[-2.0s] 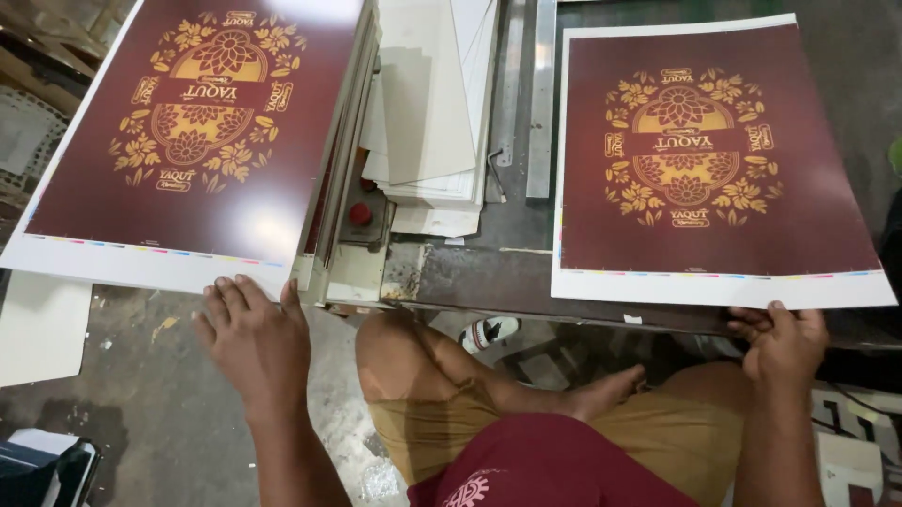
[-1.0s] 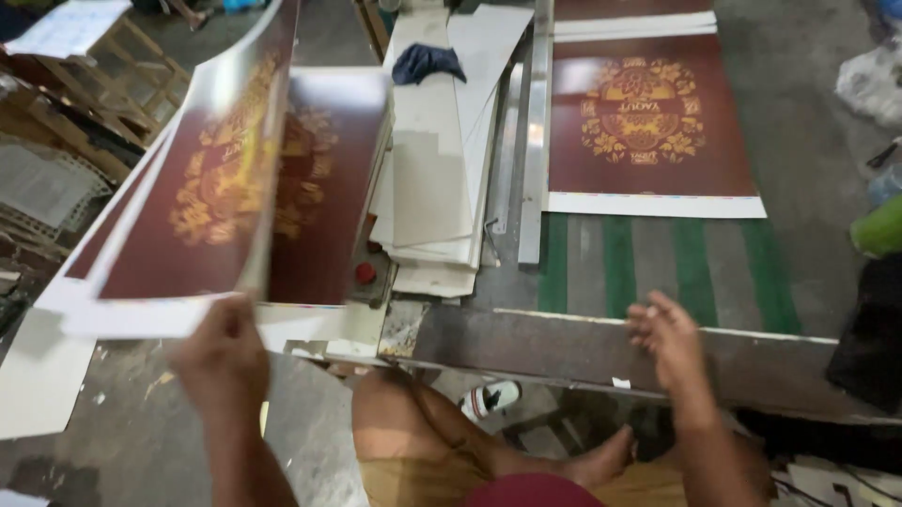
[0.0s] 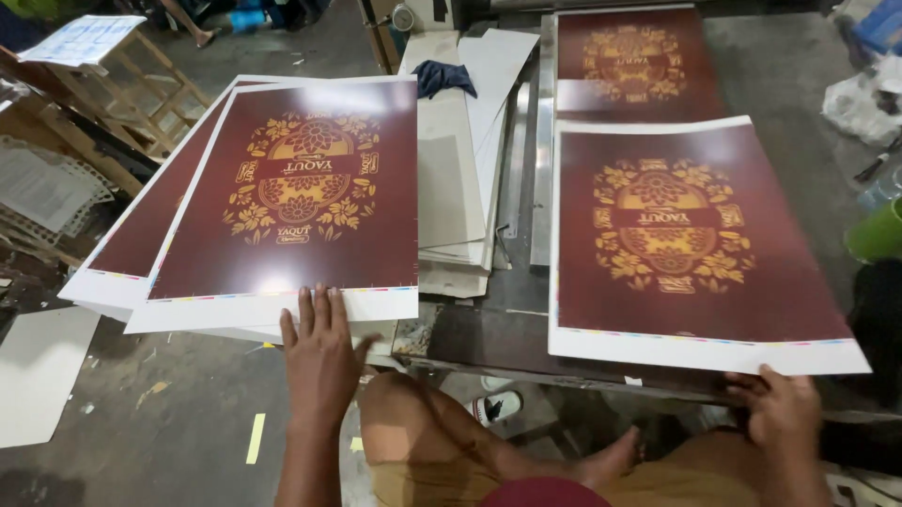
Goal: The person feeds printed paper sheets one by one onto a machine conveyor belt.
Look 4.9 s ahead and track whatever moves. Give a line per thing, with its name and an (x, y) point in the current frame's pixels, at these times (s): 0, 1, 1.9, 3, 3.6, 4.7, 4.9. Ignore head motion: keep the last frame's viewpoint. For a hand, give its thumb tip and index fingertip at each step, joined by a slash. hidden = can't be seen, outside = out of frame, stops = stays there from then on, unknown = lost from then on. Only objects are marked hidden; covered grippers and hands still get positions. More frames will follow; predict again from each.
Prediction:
maroon and gold printed sheet: (671, 225) (656, 164) (656, 164) hidden hidden hidden hidden
maroon and gold printed sheet: (302, 177) (361, 177) (565, 238) (685, 218) (672, 152) (705, 38) (705, 38)
maroon and gold printed sheet: hidden (217, 198) (217, 198) (324, 179) (331, 183) (525, 142) (603, 149)
left hand: (374, 328)/(333, 288) (356, 310)/(355, 297) (408, 305)/(391, 279) (321, 291)/(302, 311) (314, 316)/(313, 327) (573, 287)/(567, 278) (583, 308)/(572, 272)
right hand: (764, 366)/(765, 356) (728, 283)/(731, 279) (697, 353)/(698, 337) (750, 329)/(756, 317) (728, 235)/(735, 227) (530, 332)/(530, 307) (618, 309)/(617, 300)

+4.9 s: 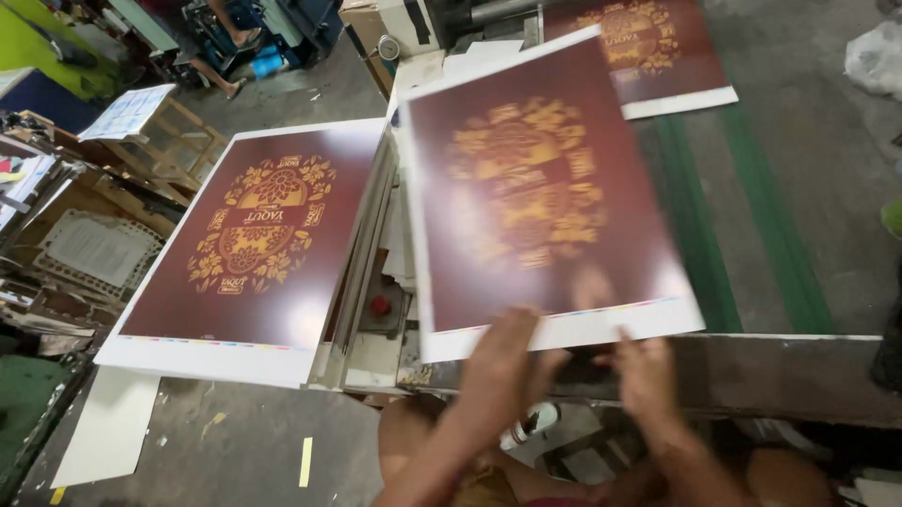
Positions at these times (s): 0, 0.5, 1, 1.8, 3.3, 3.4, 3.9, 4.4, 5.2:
maroon and gold printed sheet: (533, 190) (678, 225) (669, 167) (651, 82) hidden hidden hidden hidden hidden
maroon and gold printed sheet: (259, 225) (259, 225) (281, 228) (353, 234) (661, 152) (663, 145) (657, 159) (657, 159) hidden
maroon and gold printed sheet: hidden hidden hidden (212, 267) (290, 234) (291, 238) (405, 268) (621, 241) (668, 191)
maroon and gold printed sheet: hidden hidden hidden hidden hidden hidden (270, 256) (270, 256) (287, 241)
left hand: (552, 352)/(535, 314) (311, 362)/(265, 353) (306, 358)/(292, 379) (444, 350)/(446, 352) (320, 361)/(311, 383) (313, 359)/(304, 381) (536, 361)/(531, 362) (396, 339)/(387, 328) (293, 370)/(283, 384)
right hand: (620, 329)/(620, 317) (800, 359)/(806, 347) (762, 251)/(761, 243) (556, 337)/(553, 311) (730, 226)/(727, 224) (732, 228)/(731, 225) (529, 415)/(523, 373) (748, 380)/(757, 362) (755, 292)/(760, 284)

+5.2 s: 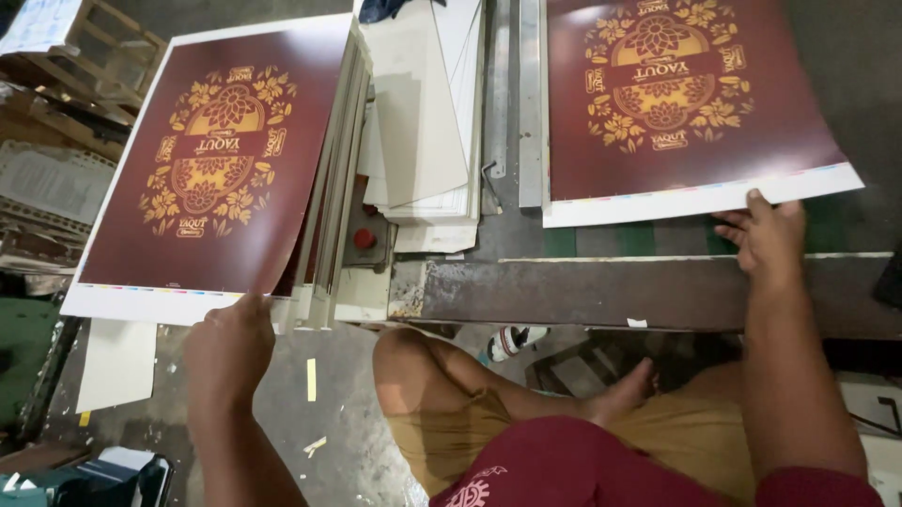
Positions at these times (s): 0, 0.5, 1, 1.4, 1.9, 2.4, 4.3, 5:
maroon and gold printed sheet: (668, 77) (663, 10) (663, 10) hidden hidden hidden hidden hidden
maroon and gold printed sheet: (217, 155) (259, 179) (445, 154) (656, 145) (674, 139) (653, 62) hidden hidden
maroon and gold printed sheet: hidden (127, 195) (127, 195) (127, 195) (153, 156) (152, 169) (698, 95) (659, 25)
left hand: (269, 304)/(260, 317) (357, 287)/(358, 290) (541, 304)/(525, 277) (309, 278)/(250, 272) (277, 294)/(264, 303) (247, 284)/(244, 306) unknown
right hand: (750, 189)/(755, 180) (626, 258)/(626, 239) (597, 280)/(597, 269) (767, 289)/(778, 272) (789, 279)/(794, 267) (754, 164)/(751, 160) (851, 273)/(839, 264) (774, 111)/(774, 105)

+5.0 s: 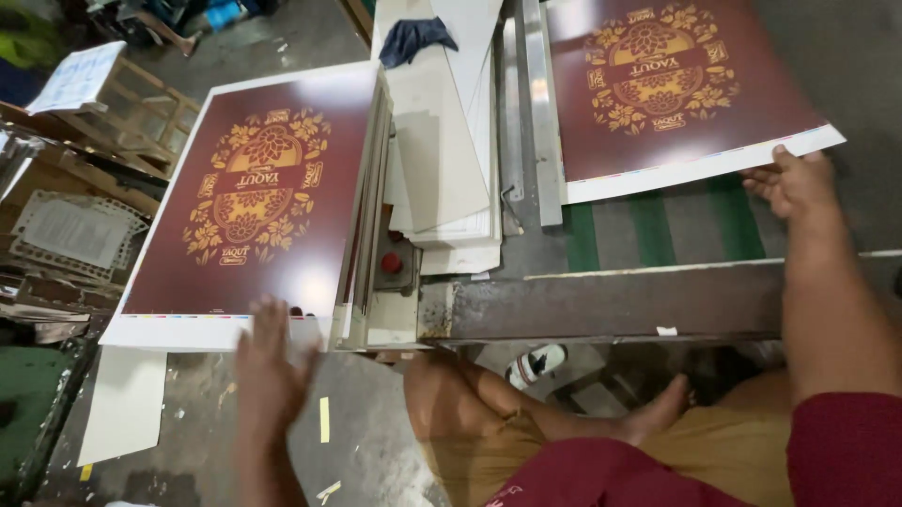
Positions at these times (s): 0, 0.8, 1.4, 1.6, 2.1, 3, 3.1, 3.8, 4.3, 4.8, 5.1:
maroon and gold printed sheet: (662, 76) outside outside outside hidden hidden hidden hidden hidden hidden hidden
maroon and gold printed sheet: (257, 189) (306, 222) (584, 170) (709, 159) (720, 145) (719, 20) (719, 20) (719, 20) hidden hidden hidden
maroon and gold printed sheet: hidden (301, 245) (301, 245) (301, 245) (301, 245) (342, 206) (463, 206) (708, 174) (731, 157) (712, 74) (741, 37)
maroon and gold printed sheet: hidden hidden hidden hidden hidden hidden (284, 202) (284, 202) (284, 202) (294, 205) (345, 200)
left hand: (312, 340)/(275, 304) (370, 324)/(368, 320) (509, 311)/(501, 290) (387, 322)/(334, 309) (347, 351)/(317, 348) (325, 320)/(324, 320) (412, 313)/(417, 304) (418, 329)/(359, 302) (354, 341)/(311, 334) (303, 331)/(297, 345) (424, 328)/(428, 322)
right hand: (777, 147)/(776, 141) (633, 216)/(630, 200) (708, 283)/(707, 264) (803, 286)/(812, 269) (798, 254)/(801, 239) (675, 232)/(671, 220) (624, 267)/(618, 250) (814, 299)/(820, 282) (822, 274)/(824, 262) (767, 172)/(775, 165) (663, 273)/(660, 256)

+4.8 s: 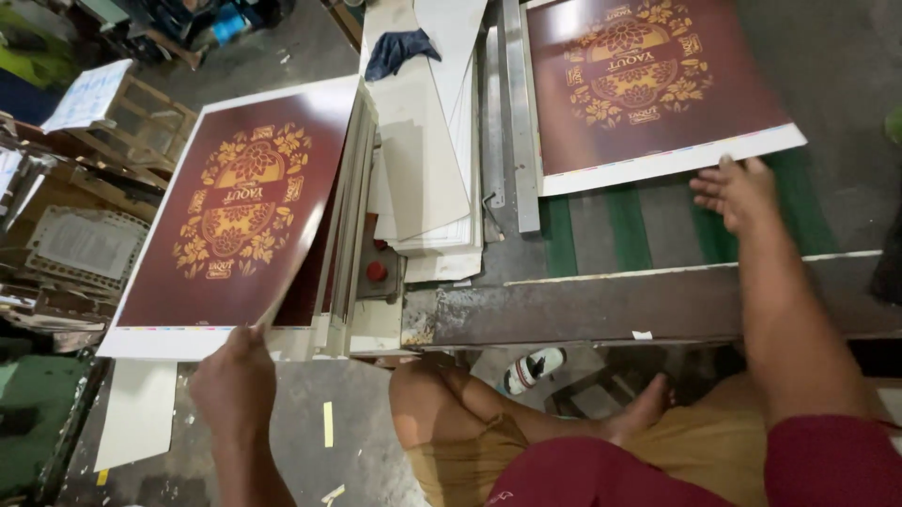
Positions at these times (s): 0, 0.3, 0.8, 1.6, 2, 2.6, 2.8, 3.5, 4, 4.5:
maroon and gold printed sheet: (637, 68) (602, 31) (602, 31) hidden hidden hidden hidden hidden hidden hidden
maroon and gold printed sheet: (242, 206) (273, 198) (479, 184) (657, 150) (644, 102) (609, 38) (607, 30) (586, 3) hidden hidden
maroon and gold printed sheet: hidden (153, 252) (153, 252) (241, 201) (247, 211) (225, 208) (232, 201) (448, 156) (660, 141) (617, 82)
left hand: (256, 328)/(252, 342) (365, 321)/(369, 315) (476, 316)/(468, 295) (286, 335)/(274, 353) (273, 328)/(257, 354) (274, 330)/(269, 354) (272, 344)/(270, 357) (556, 306)/(542, 285) (331, 328)/(289, 309) (309, 320)/(305, 338)
right hand: (718, 162)/(727, 156) (616, 264)/(616, 248) (618, 292)/(615, 282) (755, 267)/(756, 258) (731, 221)/(740, 209) (626, 167)/(641, 138) (621, 153)/(638, 126) (592, 296)/(589, 289) (780, 265)/(779, 254) (710, 171)/(708, 166)

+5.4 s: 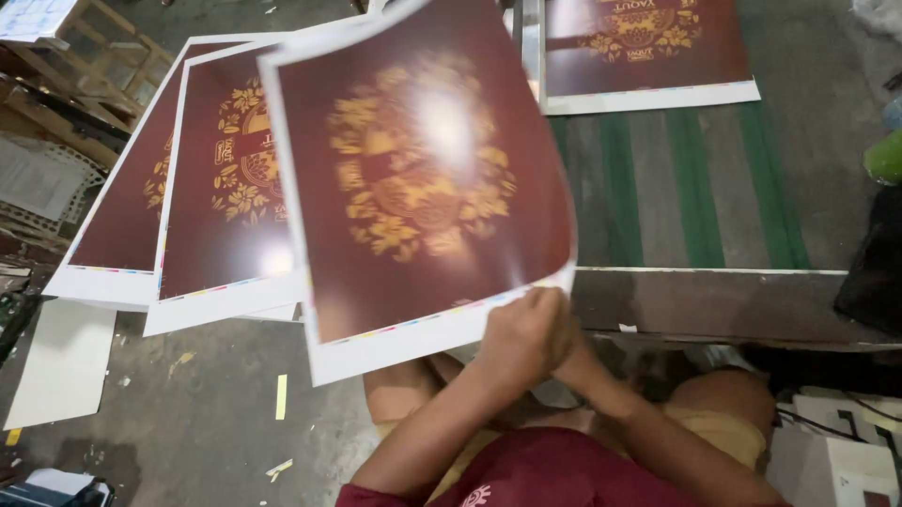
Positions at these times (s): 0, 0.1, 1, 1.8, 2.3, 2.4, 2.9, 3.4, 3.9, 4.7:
maroon and gold printed sheet: (420, 162) (444, 162) (654, 155) (620, 30) (620, 30) (620, 30) (620, 30) (620, 30) hidden hidden
maroon and gold printed sheet: (242, 155) (242, 155) (302, 142) (274, 158) (453, 184) (482, 185) (671, 170) (653, 126) (643, 83) (634, 7)
maroon and gold printed sheet: (138, 190) (138, 190) (138, 190) (138, 190) (138, 190) (138, 190) (138, 190) (227, 153) (221, 151) (350, 150)
left hand: (562, 321)/(555, 306) (582, 327)/(575, 310) (343, 271)/(342, 266) (321, 265)/(319, 267) (539, 330)/(530, 305) (499, 319)/(493, 294) (300, 282)/(255, 269) (258, 266)/(246, 286) (239, 261)/(231, 282) (469, 272)/(468, 265)
right hand: (531, 337)/(531, 308) (546, 325)/(546, 314) (742, 296)/(744, 284) (677, 217)/(684, 206) (580, 297)/(575, 281) (626, 292)/(623, 275) (793, 312)/(801, 293) (755, 233)/(758, 225) (719, 184)/(711, 188) (511, 325)/(505, 281)

